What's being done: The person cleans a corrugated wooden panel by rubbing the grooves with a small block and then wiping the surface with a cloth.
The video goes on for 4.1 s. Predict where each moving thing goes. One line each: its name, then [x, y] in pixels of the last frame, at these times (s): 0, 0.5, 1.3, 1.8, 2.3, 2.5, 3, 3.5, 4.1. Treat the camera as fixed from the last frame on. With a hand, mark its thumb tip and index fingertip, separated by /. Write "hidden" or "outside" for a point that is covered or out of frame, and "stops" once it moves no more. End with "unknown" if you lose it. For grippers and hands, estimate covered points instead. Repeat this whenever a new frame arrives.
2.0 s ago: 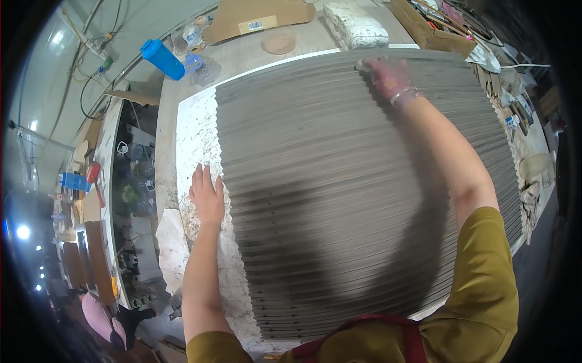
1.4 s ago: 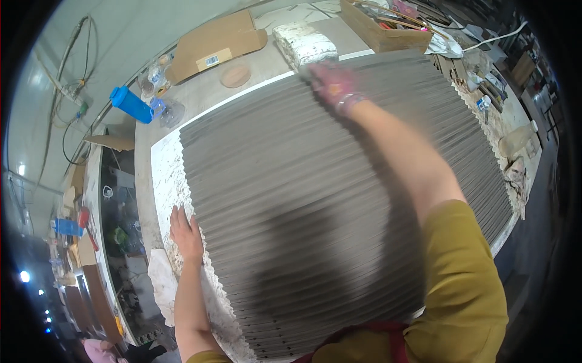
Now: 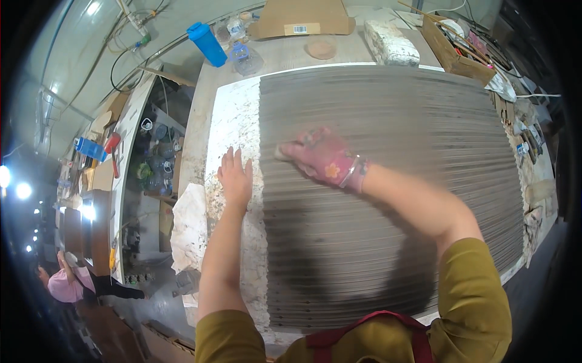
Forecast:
small grey sanding block: [284, 152] [251, 97] [396, 70] [299, 149] [471, 170] [488, 178] [426, 125] [335, 93] [385, 97]
left hand: [249, 163]/[238, 151] [251, 164]/[238, 153] [252, 163]/[242, 151] [248, 163]/[237, 153] [243, 168]/[231, 155] [222, 207]/[217, 196] [256, 324]/[246, 316] [258, 328]/[244, 322] [249, 324]/[236, 319]
right hand: [304, 156]/[294, 140] [256, 95]/[254, 92] [396, 78]/[395, 69] [318, 157]/[303, 151] [476, 183]/[480, 165] [487, 193]/[492, 177] [431, 136]/[428, 120] [343, 98]/[336, 93] [398, 93]/[394, 87]

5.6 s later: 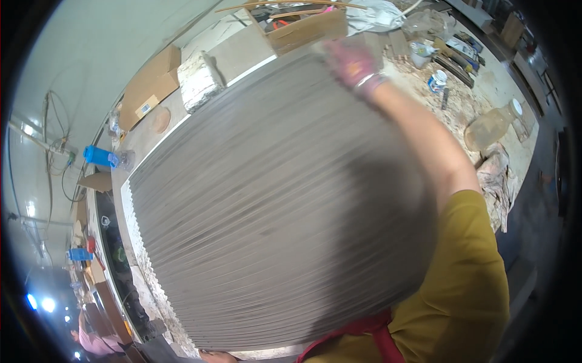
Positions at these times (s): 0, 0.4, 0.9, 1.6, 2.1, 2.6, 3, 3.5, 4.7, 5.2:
small grey sanding block: [321, 48] [391, 64] [176, 160] [341, 39] [294, 146] [263, 220] [206, 274] [178, 258] [235, 257] [318, 200]
left hand: [211, 351]/[204, 351] [204, 347]/[201, 346] [208, 351]/[203, 347] [213, 352]/[206, 349] [212, 350]/[204, 347] [210, 353]/[199, 351] [264, 350]/[261, 347] [259, 345]/[264, 341] [254, 341]/[257, 339] [255, 345]/[259, 342]
right hand: [330, 57]/[328, 49] [388, 68]/[389, 64] [186, 167]/[182, 156] [342, 43]/[345, 39] [303, 153]/[297, 132] [278, 231]/[265, 211] [225, 281]/[208, 274] [191, 264]/[181, 256] [249, 268]/[240, 257] [332, 215]/[318, 197]

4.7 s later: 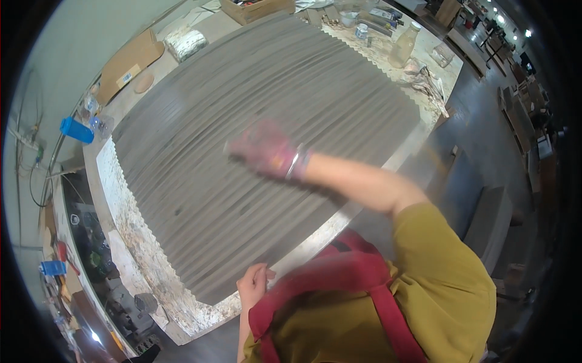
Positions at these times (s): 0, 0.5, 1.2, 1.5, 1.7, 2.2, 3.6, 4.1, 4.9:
small grey sanding block: [233, 148] [295, 90] [323, 53] [334, 49] [350, 34] [332, 43] [358, 128] [343, 173] [299, 167]
left hand: [263, 270]/[265, 266] [266, 268]/[269, 265] [290, 254]/[292, 256] [291, 252]/[294, 255] [291, 251]/[295, 254] [289, 254]/[294, 256] [304, 232]/[301, 232] [353, 191]/[344, 179] [307, 176]/[295, 168]
right hand: [247, 157]/[237, 149] [307, 99]/[295, 89] [323, 55]/[323, 53] [341, 49]/[336, 46] [350, 38]/[348, 37] [338, 45]/[341, 44] [373, 132]/[362, 116] [358, 182]/[343, 166] [368, 120]/[358, 101]

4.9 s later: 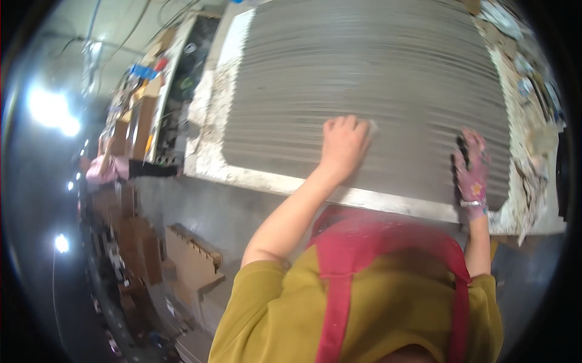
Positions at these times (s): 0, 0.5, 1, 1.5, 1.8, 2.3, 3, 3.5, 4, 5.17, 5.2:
small grey sanding block: [369, 128] [370, 121] [308, 93] [306, 96] [229, 92] [224, 87] [217, 80] [211, 86] [211, 96] stops
left hand: [369, 140]/[365, 125] [370, 134]/[368, 120] [308, 102]/[304, 90] [300, 106]/[299, 96] [231, 95]/[227, 88] [230, 85]/[226, 82] [218, 82]/[213, 82] [216, 88]/[206, 86] [241, 159]/[224, 140] [240, 159]/[225, 147] [240, 159]/[223, 146]
right hand: [459, 153]/[465, 130] [465, 156]/[469, 137] [469, 154]/[474, 135] [488, 154]/[500, 141] [493, 156]/[504, 145] [494, 166]/[507, 158] [498, 175]/[507, 166] [498, 166]/[507, 159] [506, 164]/[516, 158] [507, 204]/[520, 209] [510, 207]/[523, 212]

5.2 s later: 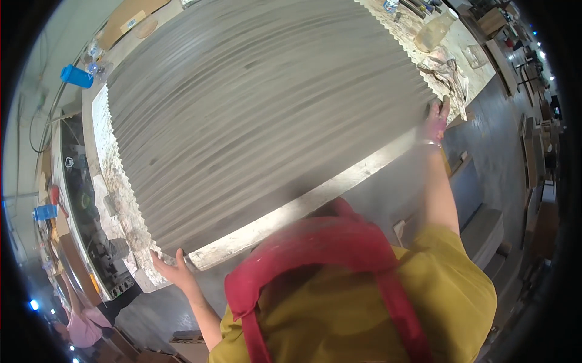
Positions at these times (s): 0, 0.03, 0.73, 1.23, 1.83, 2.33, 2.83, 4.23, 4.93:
stained white cloth: [446, 80] [446, 80] [449, 73] [385, 56] [319, 135] [177, 220] [346, 71] [218, 114] [221, 57]
left hand: [178, 249]/[156, 248] [178, 250]/[155, 249] [246, 214]/[242, 217] [205, 232]/[191, 228] [189, 227]/[156, 224] [183, 241]/[158, 229] [187, 248]/[162, 235] [158, 211]/[146, 202] [153, 206]/[137, 196]
right hand: [434, 102]/[447, 97] [438, 103]/[450, 97] [460, 76]/[461, 72] [431, 81]/[425, 69] [345, 145]/[338, 104] [193, 234]/[171, 222] [366, 87]/[363, 62] [262, 136]/[243, 111] [266, 46]/[256, 51]

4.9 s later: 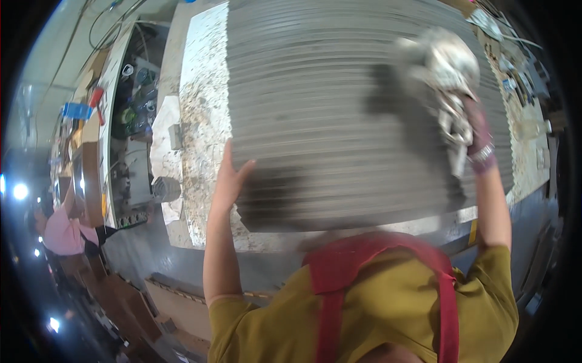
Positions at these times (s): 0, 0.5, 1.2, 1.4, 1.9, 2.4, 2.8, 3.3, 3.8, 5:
stained white cloth: [443, 77] [301, 128] [362, 125] [349, 125] [282, 128] [342, 73] [412, 97] [441, 98] [249, 97] [513, 110]
left hand: [250, 160]/[228, 139] [249, 160]/[232, 140] [256, 156]/[238, 136] [254, 157]/[235, 137] [250, 158]/[240, 135] [248, 140]/[232, 126] [248, 142]/[231, 129] [248, 137]/[231, 125] [247, 136]/[243, 127] [223, 135]/[203, 119]
right hand: [466, 91]/[446, 82] [302, 157]/[284, 136] [368, 153]/[357, 132] [353, 148]/[339, 129] [279, 146]/[271, 137] [357, 107]/[340, 78] [425, 119]/[413, 100] [452, 115]/[446, 94] [243, 111]/[241, 104] [518, 113]/[518, 108]

